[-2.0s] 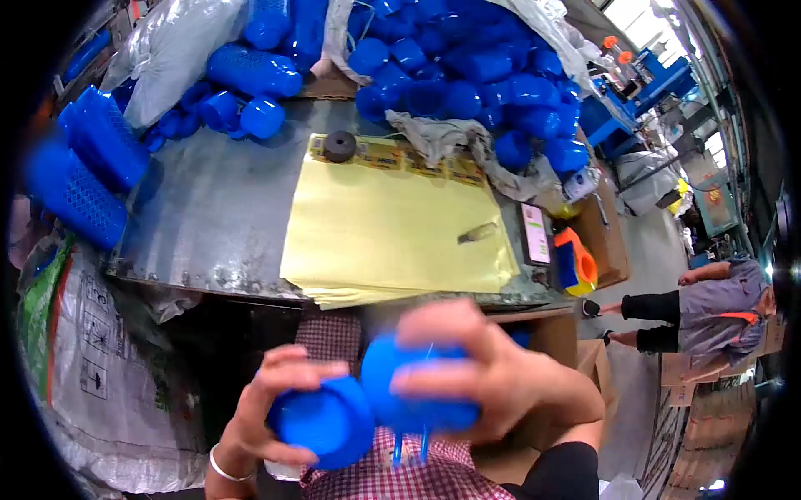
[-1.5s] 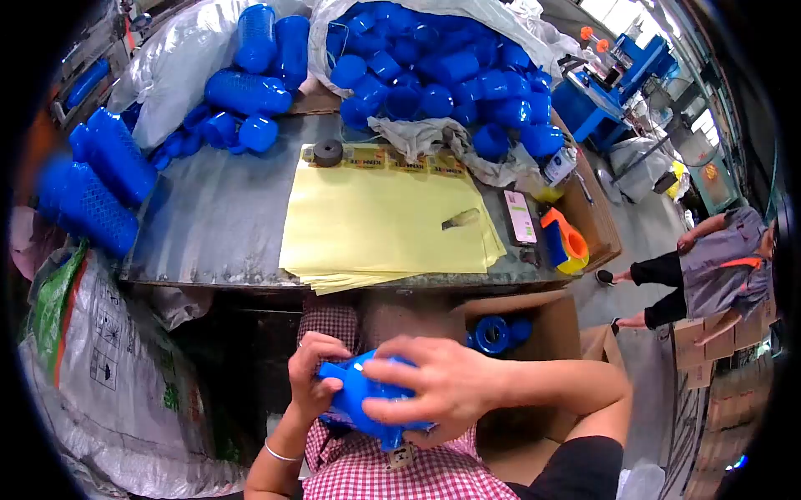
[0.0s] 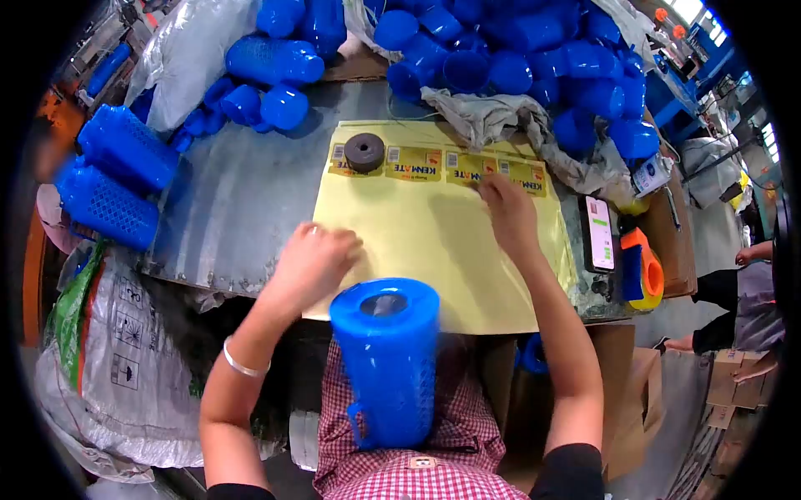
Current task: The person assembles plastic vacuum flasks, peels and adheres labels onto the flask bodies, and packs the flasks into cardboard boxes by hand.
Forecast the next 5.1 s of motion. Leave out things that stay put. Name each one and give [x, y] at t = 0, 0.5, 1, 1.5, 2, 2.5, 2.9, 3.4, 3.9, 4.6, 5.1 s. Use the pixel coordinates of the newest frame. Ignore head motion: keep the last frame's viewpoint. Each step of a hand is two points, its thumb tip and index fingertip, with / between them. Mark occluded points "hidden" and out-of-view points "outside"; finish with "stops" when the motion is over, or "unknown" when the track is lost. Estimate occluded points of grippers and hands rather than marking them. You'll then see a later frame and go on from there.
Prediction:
blue plastic flask body: [387, 362] [387, 362] [387, 362] [375, 366] [334, 380] [344, 370] [338, 369] [394, 381] [581, 447] hidden hidden
blue plastic cup lid: hidden hidden hidden hidden [338, 469] [343, 460] [367, 455] [510, 487] [607, 482] hidden hidden
yellow KENMATE label: [414, 164] [414, 164] [389, 145] [486, 273] [354, 403] [352, 382] [356, 376] [392, 384] hidden hidden hidden
small metal blade: [479, 179] [453, 159] [452, 154] [474, 165] stops
left hand: [351, 269]/[363, 240] [403, 159]/[412, 139] [361, 137]/[379, 129] [346, 400]/[330, 379] [316, 415]/[311, 407] [324, 390]/[302, 391] [350, 419]/[344, 382] [325, 405]/[318, 360] [565, 499]/[565, 497] [216, 205]/[201, 197] [91, 212]/[65, 212]
right hand: [484, 192]/[484, 189] [457, 153]/[464, 149] [452, 149]/[459, 143] [523, 313]/[523, 318] [378, 398]/[382, 394] [372, 380]/[380, 380] [369, 434]/[402, 355] [405, 455]/[446, 370] [590, 489]/[628, 466] [598, 178]/[604, 158] [530, 199]/[553, 165]

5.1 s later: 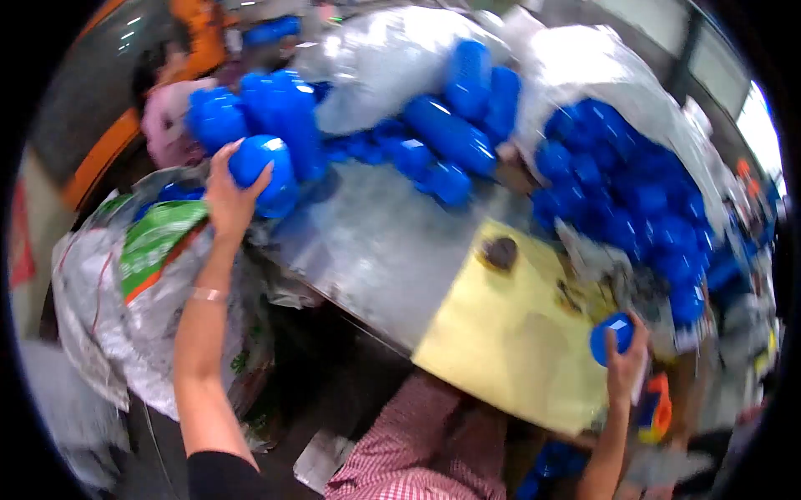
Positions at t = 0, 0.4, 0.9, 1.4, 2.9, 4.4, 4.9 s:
blue plastic flask body: [265, 175] [402, 461] [433, 469] [480, 411] [420, 421] [438, 407] outside
blue plastic cup lid: [612, 339] [541, 495] outside hidden [395, 493] [437, 481] outside
yellow KENMATE label: [569, 298] [569, 298] [569, 298] [569, 298] [546, 413] [472, 398] [623, 470]
small metal blade: [568, 296] [568, 296] [568, 296] [562, 288] [598, 313] stops
left hand: [267, 165]/[237, 142] outside/[431, 457] [470, 465]/[454, 453] [461, 489]/[473, 481] [378, 429]/[392, 409] [469, 452]/[493, 419] outside
right hand: [609, 333]/[629, 314] outside/[565, 465] outside [565, 297]/[576, 287] [558, 427]/[569, 426] [418, 475]/[470, 424] outside

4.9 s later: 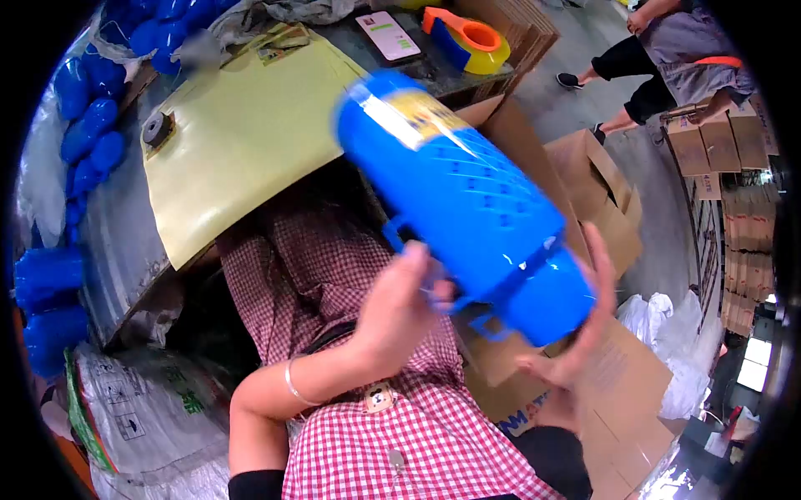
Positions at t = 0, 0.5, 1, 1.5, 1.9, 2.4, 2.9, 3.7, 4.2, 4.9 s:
blue plastic flask body: [448, 194] [440, 221] stops
blue plastic cup lid: [546, 297] [446, 222] stops
blue plastic flask body: [50, 275] [50, 275] [50, 275] [59, 276] [204, 328] [290, 326] [221, 252] [286, 264] [286, 264] [241, 286]
blue plastic cup lid: hidden hidden [206, 12] outside [133, 6] [250, 377] [277, 322] hidden hidden [237, 380]
yellow KENMATE label: [285, 41] [285, 41] [285, 41] [285, 41] [285, 41] [285, 41] [285, 41] [286, 43] [205, 128] [207, 319]
small metal blade: [275, 47] [275, 47] [275, 47] [275, 47] [275, 47] [275, 47] [264, 49] [293, 62] stops
left hand: [403, 246]/[440, 263] [291, 267]/[307, 275] unknown
right hand: [514, 353]/[581, 248] [433, 282]/[462, 265] [218, 2]/outside outside unknown

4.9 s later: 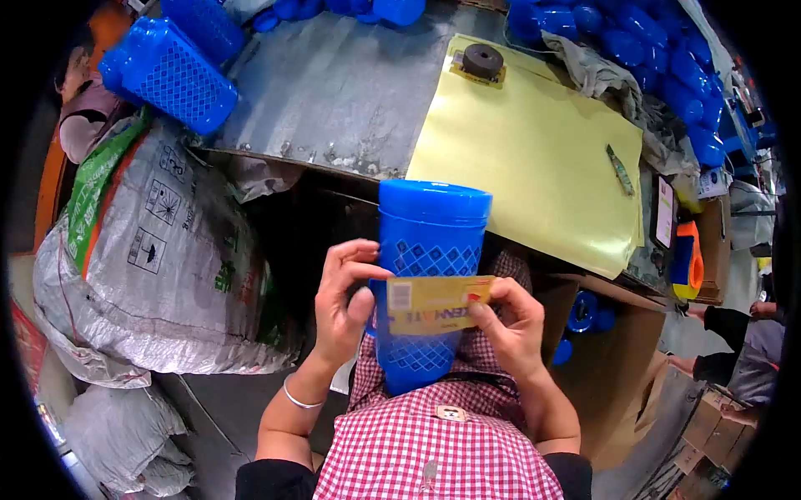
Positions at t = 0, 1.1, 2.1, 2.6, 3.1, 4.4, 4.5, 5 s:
blue plastic flask body: [425, 269] [441, 266] [450, 268] [570, 352] [611, 410] [569, 349] stops
blue plastic cup lid: [411, 381] [423, 363] hidden hidden [578, 362] hidden hidden hidden
yellow KENMATE label: [438, 305] [455, 268] [497, 282] [575, 395] hidden hidden hidden hidden
left hand: [379, 291]/[384, 280] [431, 266]/[400, 271] [474, 296]/[468, 232] [559, 377]/[599, 356] [573, 334]/[587, 322] [524, 340]/[534, 334] [522, 340]/[533, 334] [499, 310]/[508, 296]
right hand: [468, 305]/[475, 298] [484, 278]/[486, 280] [477, 358]/[512, 282] [618, 389]/[600, 361] [636, 432]/[636, 425] [513, 368]/[528, 379] [516, 368]/[527, 377] [560, 339]/[576, 347]

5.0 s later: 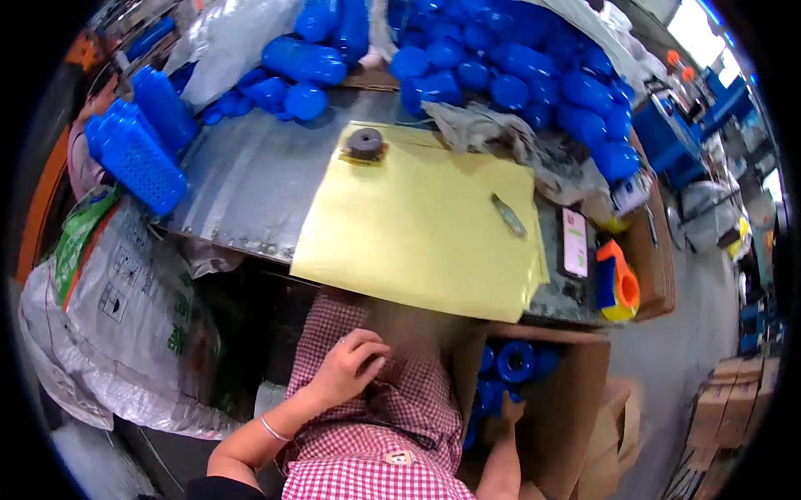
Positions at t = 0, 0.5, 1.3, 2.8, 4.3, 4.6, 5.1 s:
blue plastic flask body: [143, 162] [139, 160] [158, 226] [374, 399] [368, 304] stops
blue plastic cup lid: hidden hidden [451, 208] [467, 381] hidden hidden hidden
yellow KENMATE label: [363, 155] [363, 155] [363, 155] [363, 155] [363, 155] [373, 153] [320, 148]
small metal blade: [508, 215] [508, 215] [508, 215] [508, 215] [402, 149] [392, 149] [408, 153]
dark round weight: [364, 142] [364, 142] [364, 142] [364, 142] [372, 167] [371, 194] [371, 194]
left hand: [382, 362]/[387, 348] [111, 107]/[99, 105] [118, 216]/[99, 188] [370, 388]/[374, 371] [381, 170]/[375, 149] [380, 153]/[382, 140] [299, 137]/[317, 127]
right hand: [502, 391]/[524, 396] [450, 165]/[448, 148] [464, 225]/[466, 220] [454, 369]/[459, 358] [410, 148]/[415, 146] [402, 149]/[406, 146] [376, 140]/[384, 129]

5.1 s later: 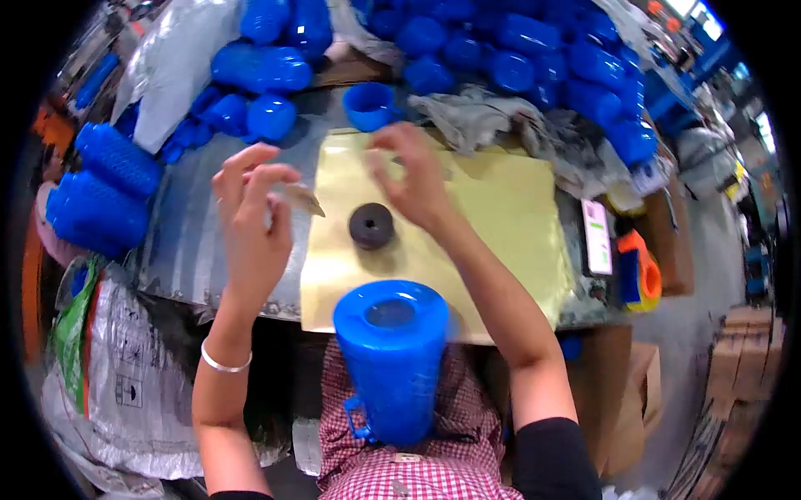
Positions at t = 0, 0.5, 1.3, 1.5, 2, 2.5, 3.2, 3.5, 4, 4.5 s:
blue plastic flask body: [390, 359] [381, 365] [347, 387] [352, 384] [350, 385] [355, 369] [443, 388] [616, 483] [522, 471] [522, 396]
yellow KENMATE label: [300, 197] [492, 322] [363, 405] [362, 399] [359, 395] [388, 377] [440, 382] hidden hidden hidden
small metal blade: [405, 160] [423, 163] stops
left hand: [270, 197]/[290, 180] [344, 401]/[340, 383] [326, 416]/[312, 419] [326, 408]/[312, 413] [326, 403]/[314, 409] [381, 423]/[376, 394] [395, 438]/[406, 430] [565, 499]/[561, 484] [511, 485]/[531, 466] [433, 349]/[439, 313]
right hand: [367, 165]/[376, 149] [539, 359]/[543, 370] [382, 406]/[389, 403] [382, 400]/[390, 396] [380, 395]/[388, 391] [378, 440]/[411, 372] [466, 475]/[510, 404] outside/[656, 468] [528, 469]/[535, 456] [516, 412]/[522, 410]

